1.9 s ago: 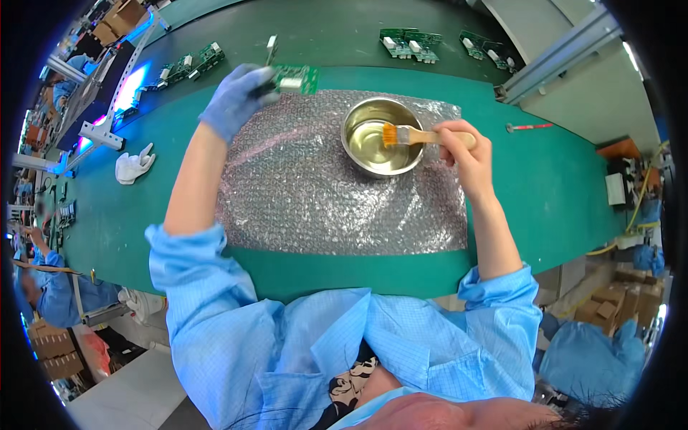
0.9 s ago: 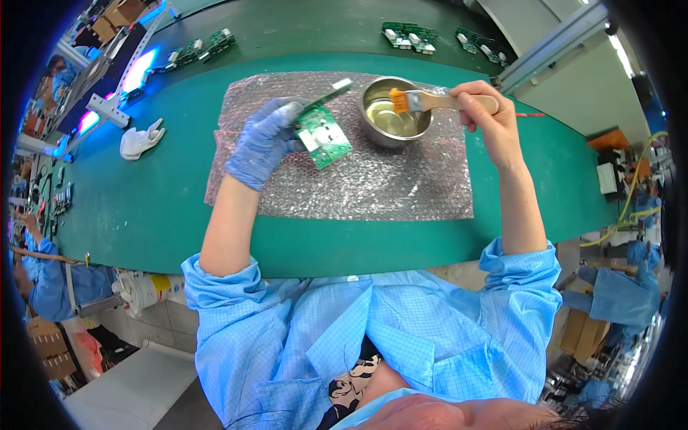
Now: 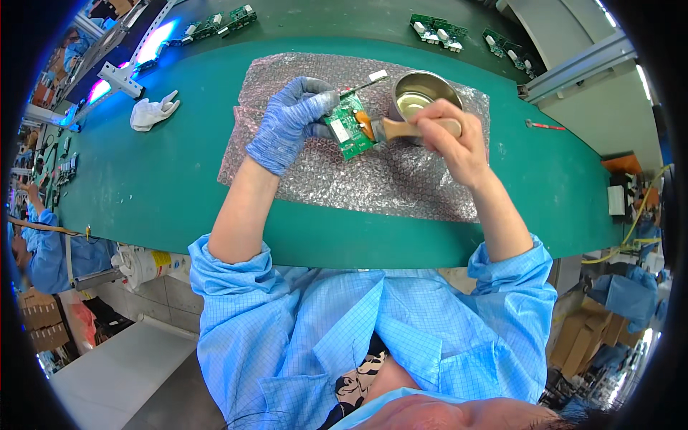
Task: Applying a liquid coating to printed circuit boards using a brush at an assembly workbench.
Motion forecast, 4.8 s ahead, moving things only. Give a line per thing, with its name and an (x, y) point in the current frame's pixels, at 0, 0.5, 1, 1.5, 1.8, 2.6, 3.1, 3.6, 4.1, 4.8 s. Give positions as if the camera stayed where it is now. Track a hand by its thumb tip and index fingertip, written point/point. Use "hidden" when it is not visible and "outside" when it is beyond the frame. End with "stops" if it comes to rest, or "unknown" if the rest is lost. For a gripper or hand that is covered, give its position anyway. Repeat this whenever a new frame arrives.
wooden-handled brush with orange bristles: (400, 129) (389, 114) (408, 119) (412, 115) (408, 121) (514, 112) (509, 118) (509, 124) (485, 106) (491, 113)
green circuit board with white connectors: (350, 126) (357, 129) (354, 124) (352, 111) (346, 101) (311, 36) (269, 12) (255, 13) stops
green circuit board with white connectors: (425, 28) (425, 28) (425, 28) (425, 28) (425, 28) (425, 28) (425, 28) (408, 31) (357, 30) (353, 97)
left hand: (331, 97)/(332, 92) (336, 100)/(334, 97) (337, 100)/(333, 96) (329, 95)/(325, 93) (320, 91)/(318, 90) (295, 23)/(288, 29) (277, 15)/(266, 14) (406, 15)/(394, 7) (333, 19)/(331, 20) (315, 80)/(328, 76)
right hand: (422, 124)/(414, 123) (414, 116)/(405, 111) (433, 118)/(425, 115) (434, 122)/(425, 121) (432, 120)/(423, 121) (537, 125)/(529, 119) (535, 132)/(527, 126) (532, 134)/(526, 131) (513, 116)/(505, 112) (511, 108)/(503, 110)

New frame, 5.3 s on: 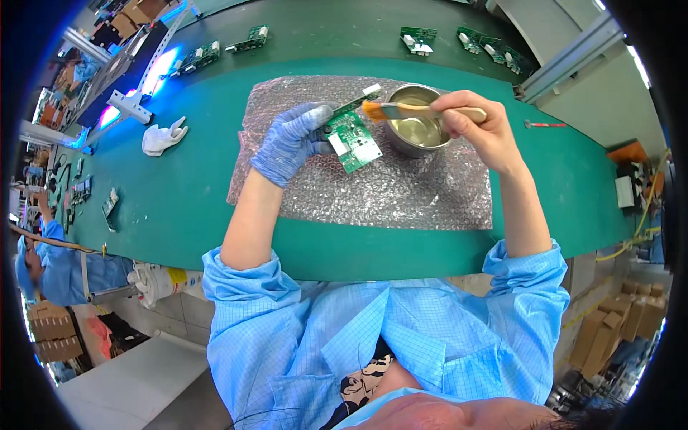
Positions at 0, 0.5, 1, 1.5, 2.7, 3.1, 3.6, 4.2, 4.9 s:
wooden-handled brush with orange bristles: (417, 111) (390, 122) (382, 122) (401, 121) (396, 136) (489, 115) (499, 120) (490, 121) (467, 118)
green circuit board with white connectors: (351, 141) (352, 140) (354, 142) (354, 136) (342, 110) (298, 59) (255, 38) stops
green circuit board with white connectors: (417, 41) (417, 41) (417, 41) (417, 41) (417, 41) (417, 41) (417, 41) (376, 20) (352, 121)
left hand: (319, 109)/(331, 107) (325, 113)/(333, 109) (331, 113)/(333, 108) (332, 115)/(336, 108) (320, 104)/(315, 97) (283, 46)/(278, 51) (347, 24)/(338, 21) (353, 22)/(345, 20) (297, 102)/(307, 101)
right hand: (448, 114)/(439, 107) (409, 119)/(404, 118) (407, 124)/(397, 121) (424, 119)/(416, 118) (417, 122)/(410, 126) (512, 120)/(505, 117) (523, 127)/(516, 124) (513, 125)/(506, 122) (483, 110)/(476, 112)

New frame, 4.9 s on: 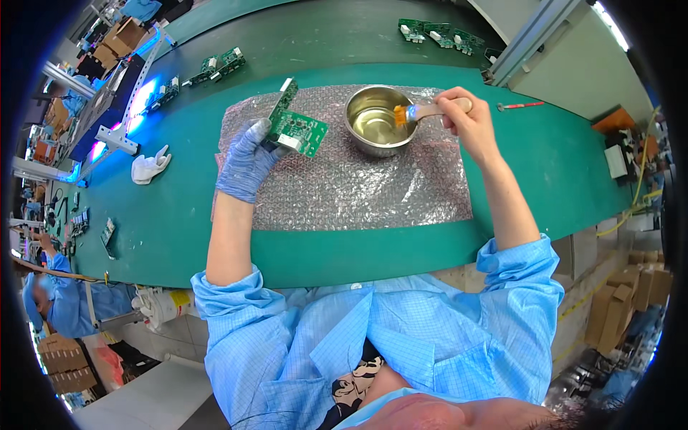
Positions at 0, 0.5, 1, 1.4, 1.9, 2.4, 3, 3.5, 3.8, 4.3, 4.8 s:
wooden-handled brush with orange bristles: (428, 110) (409, 105) (338, 127) (370, 160) (329, 155) (352, 146) (346, 157) (387, 126) (460, 99) (456, 97) (455, 89)
green circuit board with white connectors: (298, 132) (313, 147) (314, 163) (311, 153) (313, 158) (316, 154) (306, 127) (302, 116) (274, 78) (245, 55) (245, 55)
left hand: (261, 121)/(272, 118) (281, 130)/(291, 122) (289, 135)/(301, 131) (289, 132)/(296, 127) (297, 136)/(301, 130) (292, 135)/(298, 127) (279, 127)/(277, 121) (271, 113)/(270, 111) (249, 71)/(248, 76) (302, 72)/(304, 69) (307, 396)/(341, 340)
right hand: (442, 100)/(436, 103) (436, 102)/(429, 102) (357, 126)/(352, 121) (388, 146)/(382, 148) (347, 144)/(345, 142) (373, 137)/(367, 137) (364, 144)/(360, 146) (414, 119)/(406, 120) (485, 103)/(477, 100) (484, 102)/(477, 98) (483, 93)/(475, 87)

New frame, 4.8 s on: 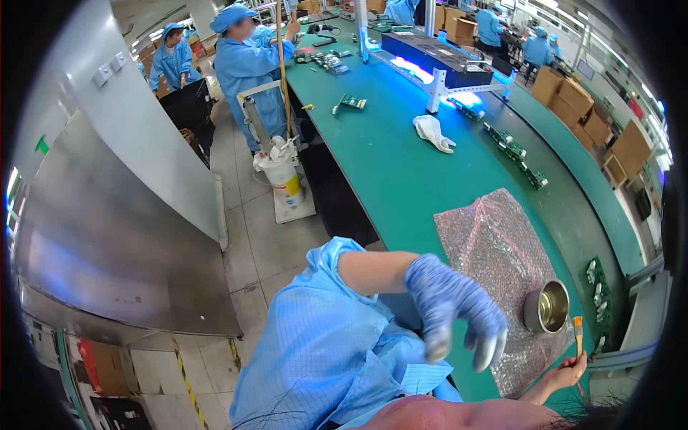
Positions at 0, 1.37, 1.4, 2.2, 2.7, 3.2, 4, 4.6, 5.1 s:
left hand: (437, 364)/(481, 361) (365, 374)/(411, 373) (367, 371)/(411, 372) (503, 177)/(498, 183) (458, 159)/(454, 158) (453, 158)/(451, 159) (454, 164)/(450, 163) stops
right hand: (585, 357)/(586, 351) (586, 357)/(586, 352) (587, 357)/(586, 352) (585, 357)/(585, 351) (580, 365)/(579, 360) stops

